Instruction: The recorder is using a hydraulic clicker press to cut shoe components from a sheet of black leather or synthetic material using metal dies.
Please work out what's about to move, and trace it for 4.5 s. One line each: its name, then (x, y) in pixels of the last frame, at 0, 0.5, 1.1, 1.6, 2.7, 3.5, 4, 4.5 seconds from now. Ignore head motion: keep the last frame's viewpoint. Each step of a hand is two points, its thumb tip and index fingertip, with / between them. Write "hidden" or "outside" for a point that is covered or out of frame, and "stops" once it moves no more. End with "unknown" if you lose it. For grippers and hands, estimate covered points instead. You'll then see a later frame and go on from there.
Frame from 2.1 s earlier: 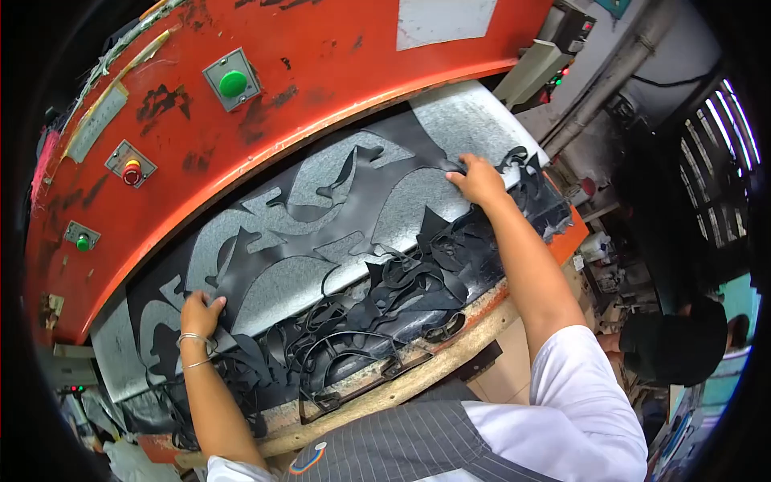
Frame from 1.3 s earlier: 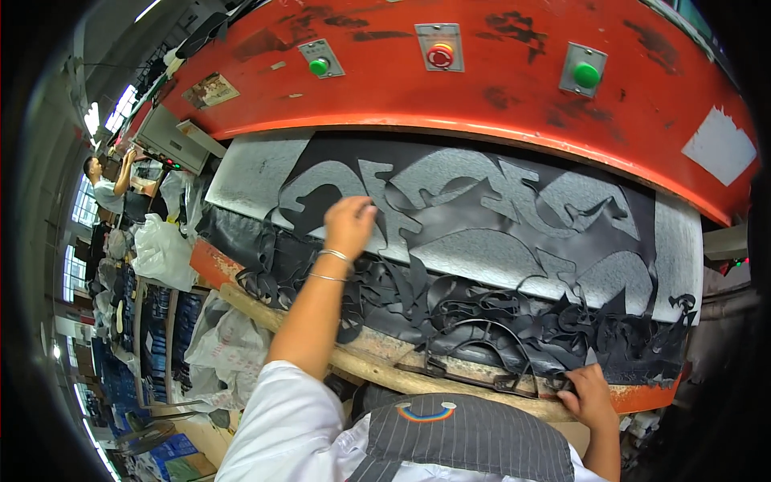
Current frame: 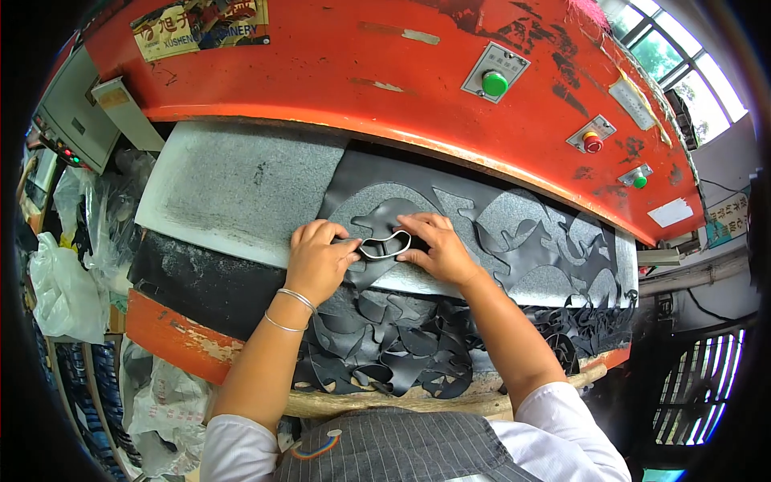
small curved metal cutting die: (384, 246) (398, 250) hidden hidden (411, 231) (427, 226) hidden hidden
black leather sheet with cutouts: (482, 235) (501, 248) (511, 377) (511, 377) (503, 252) (509, 352) stops
sliding press table with grey cutting board: (385, 277) (385, 277) (385, 277) (397, 279) stops
left hand: (354, 257)/(357, 245) (359, 256)/(359, 238) (556, 232)/(515, 241) (381, 407)/(373, 405) (383, 259)/(379, 244) (388, 210)/(383, 181) (545, 246)/(507, 252) (374, 399)/(363, 399)
right hand: (402, 263)/(398, 221) (416, 271)/(418, 227) (678, 242)/(680, 247) (535, 311)/(550, 289) (412, 247)/(404, 210) (559, 198)/(586, 178) (678, 237)/(673, 241) (491, 289)/(490, 290)

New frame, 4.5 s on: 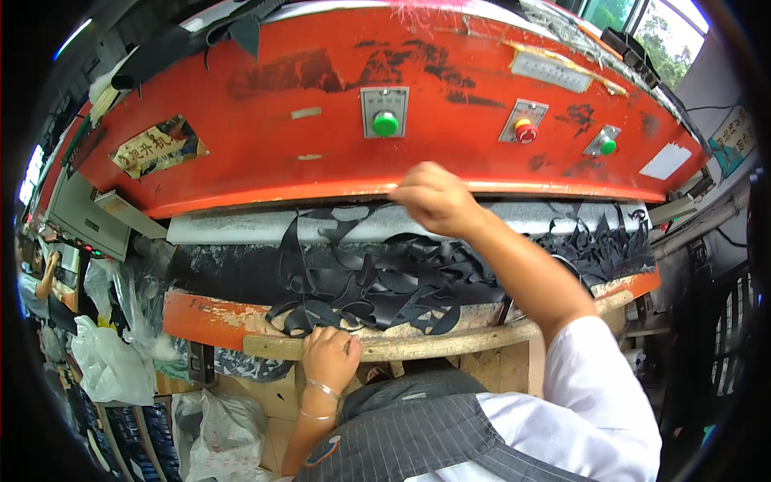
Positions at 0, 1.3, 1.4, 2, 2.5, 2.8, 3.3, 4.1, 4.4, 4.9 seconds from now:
small curved metal cutting die: hidden (361, 177) (360, 178) (362, 173) (361, 172) (360, 171) (360, 170) (485, 174) (495, 176) (502, 178)
black leather sheet with cutouts: (434, 263) (451, 193) (451, 193) (456, 222) stops
sliding press table with grey cutting board: (404, 271) (403, 276) (403, 276) (403, 276) (403, 276) (411, 272) (410, 255) (439, 258) stops
left hand: (357, 339)/(350, 342) (345, 196)/(340, 175) (344, 195)/(340, 175) (344, 175)/(331, 156) (408, 150)/(391, 165) (355, 345)/(348, 346) (351, 325)/(342, 324) (333, 300)/(320, 273) (424, 302)/(411, 279) (457, 285)/(446, 268)
right hand: (408, 201)/(400, 196) (374, 194)/(373, 168) (376, 194)/(374, 167) (435, 140)/(461, 113) (607, 122)/(619, 124) (506, 176)/(507, 168) (363, 201)/(366, 175) (484, 196)/(476, 174) (491, 201)/(487, 177) (494, 206)/(491, 181)

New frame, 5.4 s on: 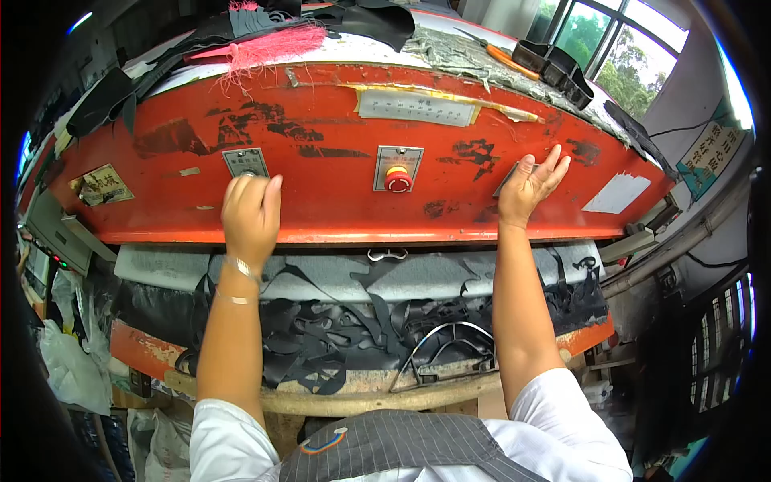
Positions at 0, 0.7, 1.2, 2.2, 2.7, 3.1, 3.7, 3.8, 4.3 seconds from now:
small curved metal cutting die: (387, 254) (384, 247) (382, 243) (408, 232) (404, 231) (402, 230) (398, 229) (390, 228) (509, 255)
black leather sheet with cutouts: (373, 295) (373, 295) (381, 274) (384, 305) (384, 305) (384, 305) (384, 305) (435, 243) (465, 239)
sliding press table with grey cutting board: (367, 313) (371, 323) (375, 302) (375, 302) (375, 302) (385, 317) (447, 270) stops
left hand: (278, 183)/(272, 195) (354, 395)/(349, 387) (364, 285)/(362, 261) (349, 227)/(348, 210) (306, 278)/(302, 285) (351, 390)/(347, 387) (391, 278)/(386, 271) (382, 266)/(376, 261) (436, 253)/(433, 249)
right hand: (528, 157)/(559, 150) (373, 398)/(372, 392) (391, 257)/(400, 229) (466, 208)/(479, 191) (435, 287)/(440, 285) (371, 393)/(373, 388) (400, 227)/(405, 219) (398, 232)/(399, 223) (506, 247)/(500, 228)

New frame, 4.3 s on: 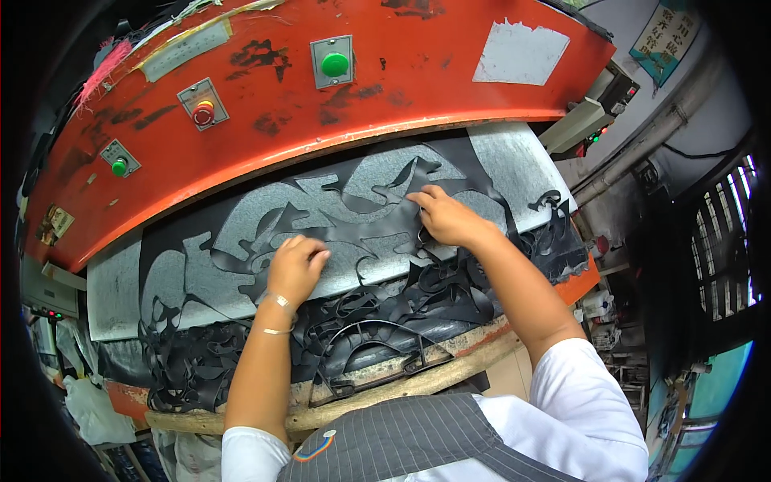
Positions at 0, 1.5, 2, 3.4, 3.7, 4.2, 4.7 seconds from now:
small curved metal cutting die: (426, 229) (362, 232) hidden hidden (501, 269) hidden hidden
black leather sheet with cutouts: (349, 229) (658, 310) stops
sliding press table with grey cutting board: (337, 277) (337, 277) (337, 277) (555, 257) (650, 302) stops
left hand: (321, 253)/(318, 250) (289, 231)/(284, 217) (140, 274)/(144, 296) (326, 202)/(313, 180) (482, 262)/(482, 239) (476, 387)/(491, 370) (504, 392)/(516, 379)
right hand: (424, 216)/(411, 193) (379, 246)/(381, 199) (385, 194)/(410, 171) (440, 332)/(449, 330) (487, 318)/(510, 290) (474, 402)/(489, 387) (512, 426)/(520, 414)

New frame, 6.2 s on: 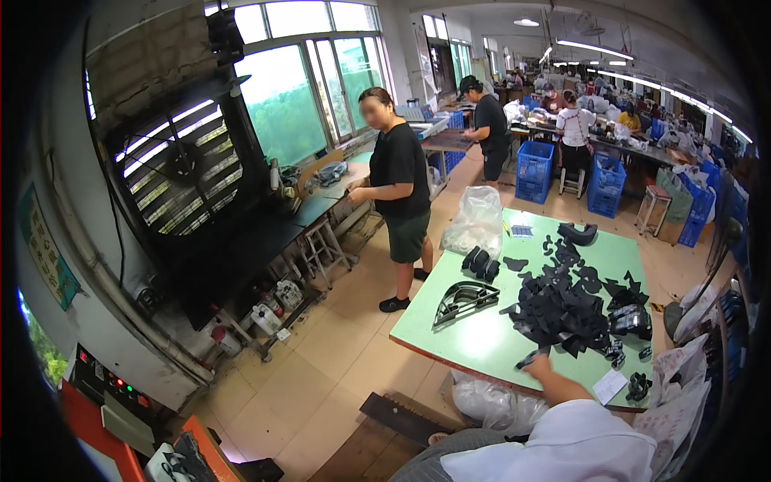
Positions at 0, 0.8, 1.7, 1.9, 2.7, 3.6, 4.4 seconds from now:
small curved metal cutting die: (530, 359) (472, 419) (469, 417) (468, 418) (465, 413) (446, 405) outside
right hand: (519, 370)/(530, 361) (466, 429)/(471, 418) (469, 429)/(473, 423) (466, 430)/(471, 424) (460, 427)/(467, 418) (449, 416)/(455, 409) outside

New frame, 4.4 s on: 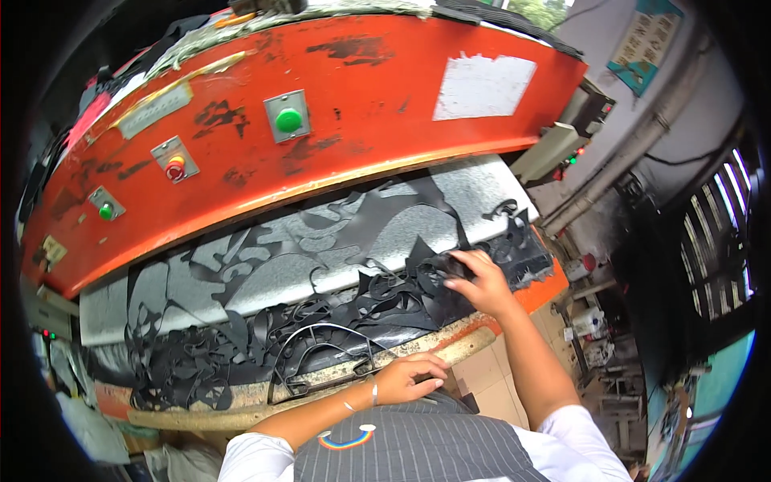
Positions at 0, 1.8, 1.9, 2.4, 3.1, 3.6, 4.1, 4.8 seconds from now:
small curved metal cutting die: (453, 266) hidden hidden hidden (367, 232) (389, 210) (387, 214) hidden
black leather sheet with cutouts: (301, 255) (301, 255) (301, 255) (301, 255) (318, 239) (326, 238) (323, 302) (323, 302)
sliding press table with grey cutting board: (313, 295) (313, 295) (313, 295) (326, 329) (333, 307) stops
left hand: (438, 386)/(442, 379) (99, 261)/(81, 272) (119, 269)/(93, 273) (282, 408)/(268, 400) (360, 266)/(338, 231) (374, 241)/(364, 216) (371, 245)/(357, 218) (119, 276)/(109, 262)
right hand: (450, 285)/(452, 256) (325, 219)/(350, 214) (346, 244)/(369, 237) (435, 385)/(442, 359) (377, 241)/(376, 216) (399, 224)/(391, 195) (399, 229)/(391, 197) (306, 203)/(323, 190)

